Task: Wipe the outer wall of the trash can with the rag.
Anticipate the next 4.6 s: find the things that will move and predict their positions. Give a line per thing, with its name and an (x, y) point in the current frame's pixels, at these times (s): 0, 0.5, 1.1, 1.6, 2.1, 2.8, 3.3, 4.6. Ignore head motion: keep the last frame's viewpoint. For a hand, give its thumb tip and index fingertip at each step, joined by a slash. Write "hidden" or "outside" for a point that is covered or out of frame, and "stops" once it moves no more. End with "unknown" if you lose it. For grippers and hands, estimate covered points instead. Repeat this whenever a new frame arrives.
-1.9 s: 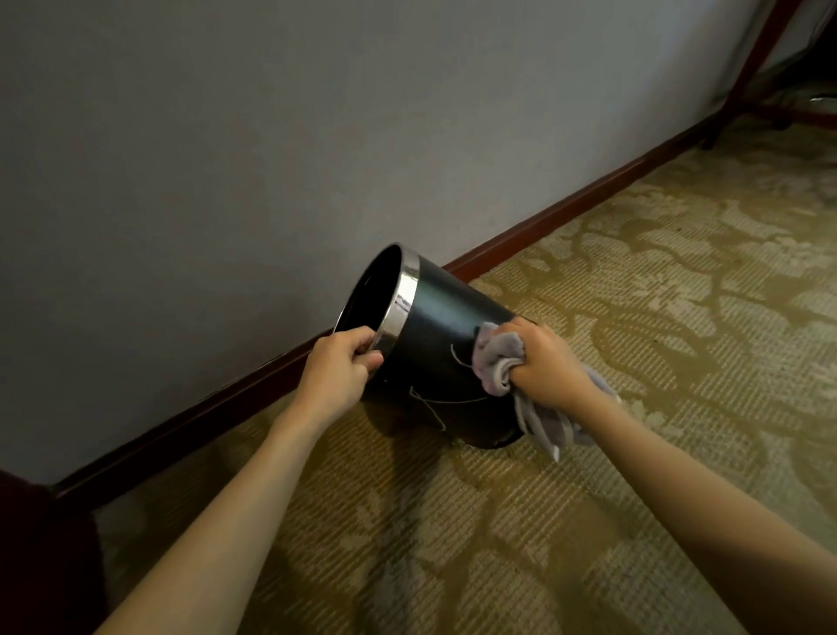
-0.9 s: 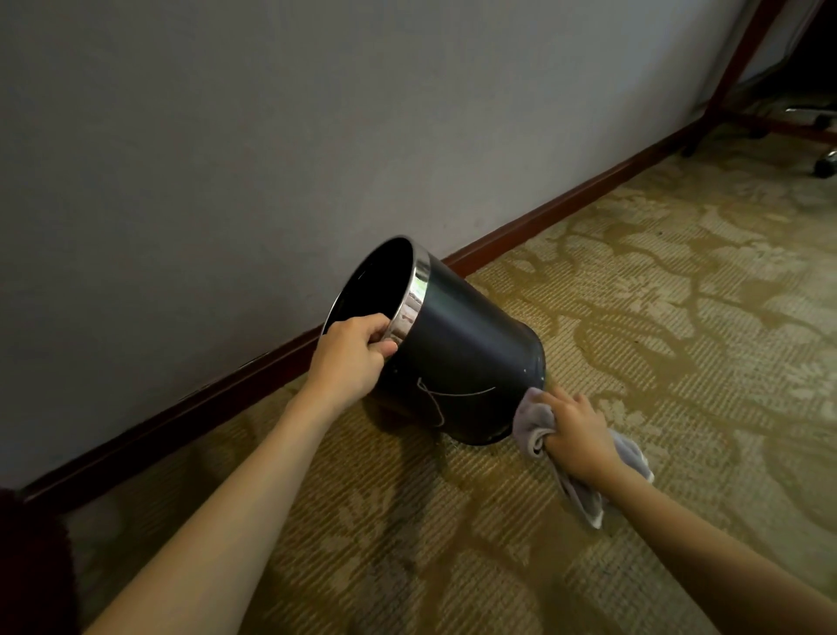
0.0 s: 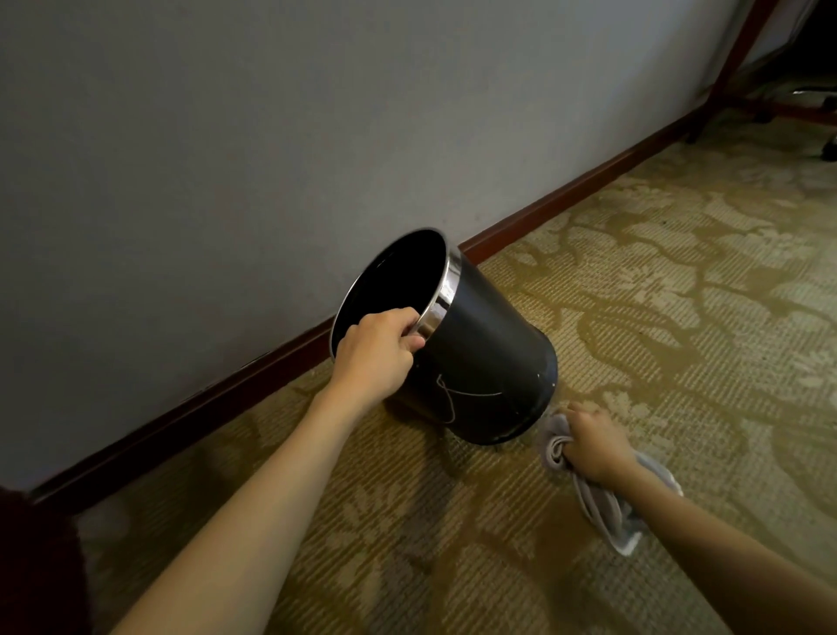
black trash can with chrome rim: (446, 340) (422, 343) (406, 401) (419, 402) (416, 395) (420, 390) (438, 392) (438, 392)
grey-purple rag with white trim: (596, 484) (579, 451) (534, 432) (552, 435) (543, 426) (532, 397) (522, 359) (569, 467)
left hand: (420, 333)/(416, 344) (350, 322)/(353, 335) (378, 291)/(380, 313) (346, 370)/(358, 359) (343, 352)/(357, 356) (354, 341)/(368, 345) (399, 338)/(413, 349) (395, 324)/(405, 337)
right hand: (567, 445)/(557, 435) (567, 410)/(557, 403) (515, 399)/(496, 392) (536, 400)/(524, 406) (529, 388)/(516, 392) (501, 367)/(487, 368) (501, 318)/(483, 314) (541, 414)/(545, 399)

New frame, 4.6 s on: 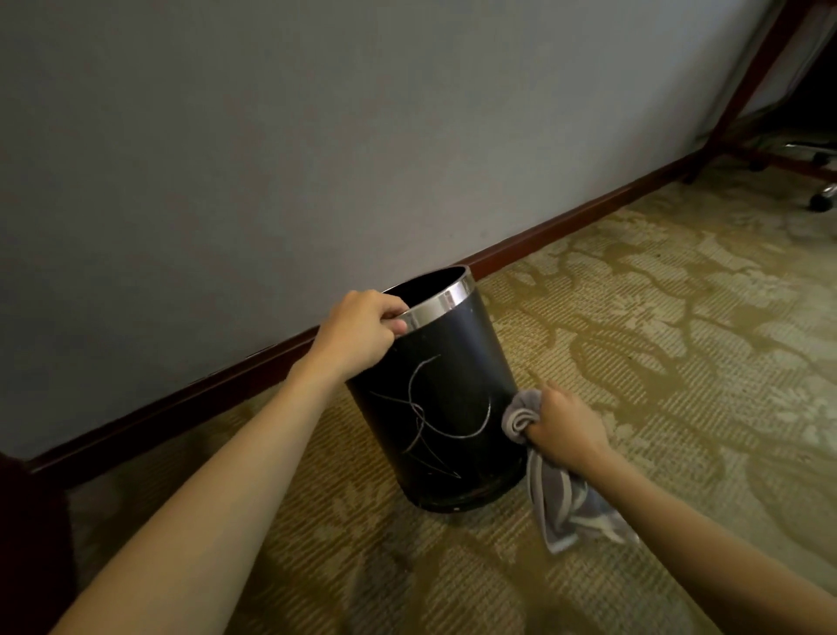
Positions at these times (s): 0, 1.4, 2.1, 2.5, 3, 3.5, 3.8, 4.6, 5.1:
black trash can with chrome rim: (438, 390) (438, 385) (430, 381) (413, 374) (422, 378) (423, 375) (429, 372) (450, 370) (414, 403)
grey-purple rag with white trim: (555, 474) (502, 373) (489, 363) (552, 447) (482, 359) (561, 453) (565, 460) (576, 474) (547, 468)
left hand: (403, 325)/(412, 337) (427, 328)/(416, 347) (425, 328)/(419, 345) (366, 318)/(366, 326) (412, 324)/(415, 337) (383, 312)/(392, 320) (384, 355)/(399, 334) (374, 349)/(387, 359) (345, 330)/(349, 344)
right hand: (531, 423)/(536, 408) (494, 331)/(494, 310) (477, 323)/(473, 300) (511, 403)/(507, 386) (459, 323)/(454, 308) (517, 411)/(515, 395) (527, 411)/(525, 398) (559, 426)/(555, 412) (529, 431)/(521, 421)

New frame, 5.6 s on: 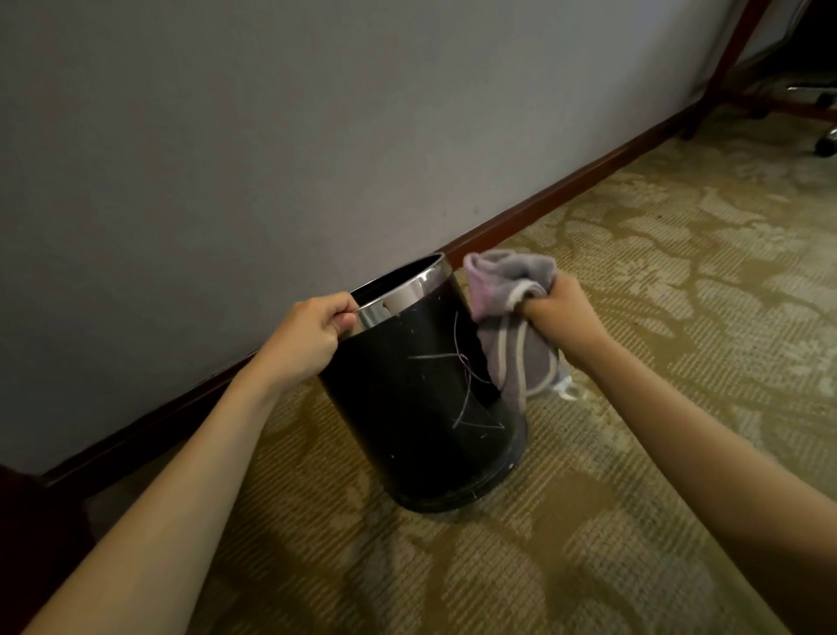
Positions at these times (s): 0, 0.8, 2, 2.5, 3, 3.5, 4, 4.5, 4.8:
black trash can with chrome rim: (421, 385) (421, 382) (401, 374) (421, 377) (413, 376) (406, 370) (405, 374) (418, 382) (433, 375)
grey-purple rag with white trim: (513, 322) (471, 327) (491, 419) (488, 352) (551, 393) (487, 430) (544, 385) (526, 425) (531, 438)
left hand: (349, 315)/(356, 332) (352, 306)/(365, 323) (329, 303)/(344, 317) (351, 305)/(362, 326) (337, 305)/(347, 322) (346, 305)/(358, 323) (333, 307)/(343, 324) (379, 325)/(387, 336) (406, 301)/(421, 312)
right hand: (502, 295)/(499, 276) (454, 299)/(444, 291) (461, 450)/(445, 433) (482, 344)/(463, 333) (533, 390)/(506, 377) (450, 480)/(439, 472) (524, 381)/(501, 354) (509, 403)/(502, 379) (518, 403)/(522, 383)

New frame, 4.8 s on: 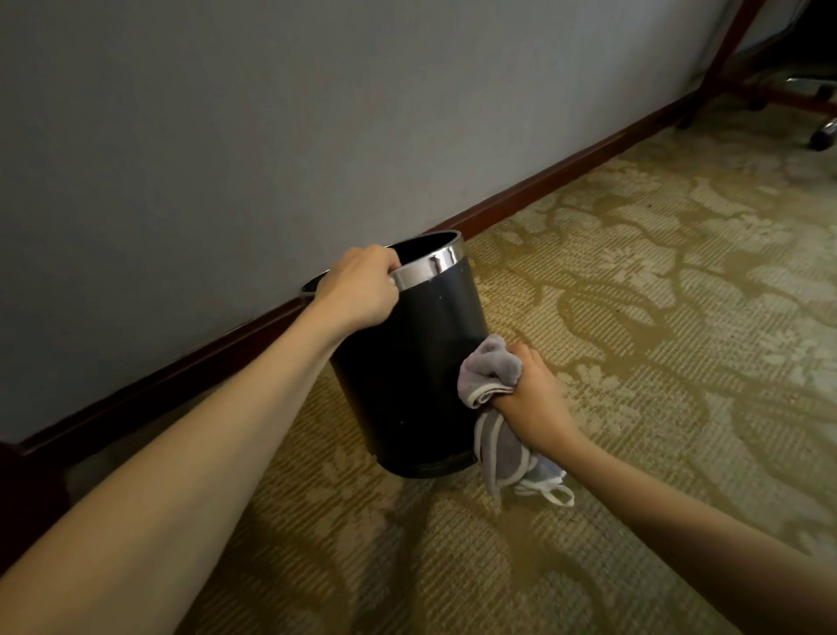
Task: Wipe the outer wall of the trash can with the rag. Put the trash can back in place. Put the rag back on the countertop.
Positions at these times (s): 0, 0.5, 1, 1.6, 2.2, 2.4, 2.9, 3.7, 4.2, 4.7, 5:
black trash can with chrome rim: (407, 354) (384, 308) (369, 319) (371, 315) (371, 315) (371, 315) (371, 315) (371, 315) (371, 315) (371, 315) hidden
grey-purple rag with white trim: (500, 416) (447, 372) (435, 354) (426, 387) (446, 359) (414, 412) (421, 394) (384, 346) hidden hidden hidden
left hand: (377, 277)/(391, 288) (375, 272)/(394, 276) (365, 329)/(374, 330) (294, 350)/(306, 334) (263, 399)/(284, 398) (261, 403)/(282, 401) (263, 402)/(284, 399) (249, 318)/(273, 317) unknown
right hand: (488, 382)/(493, 363) (449, 340)/(450, 329) (428, 327)/(435, 318) (426, 354)/(431, 339) (445, 330)/(449, 315) (419, 377)/(405, 369) (424, 360)/(429, 348) (384, 311)/(382, 287) unknown

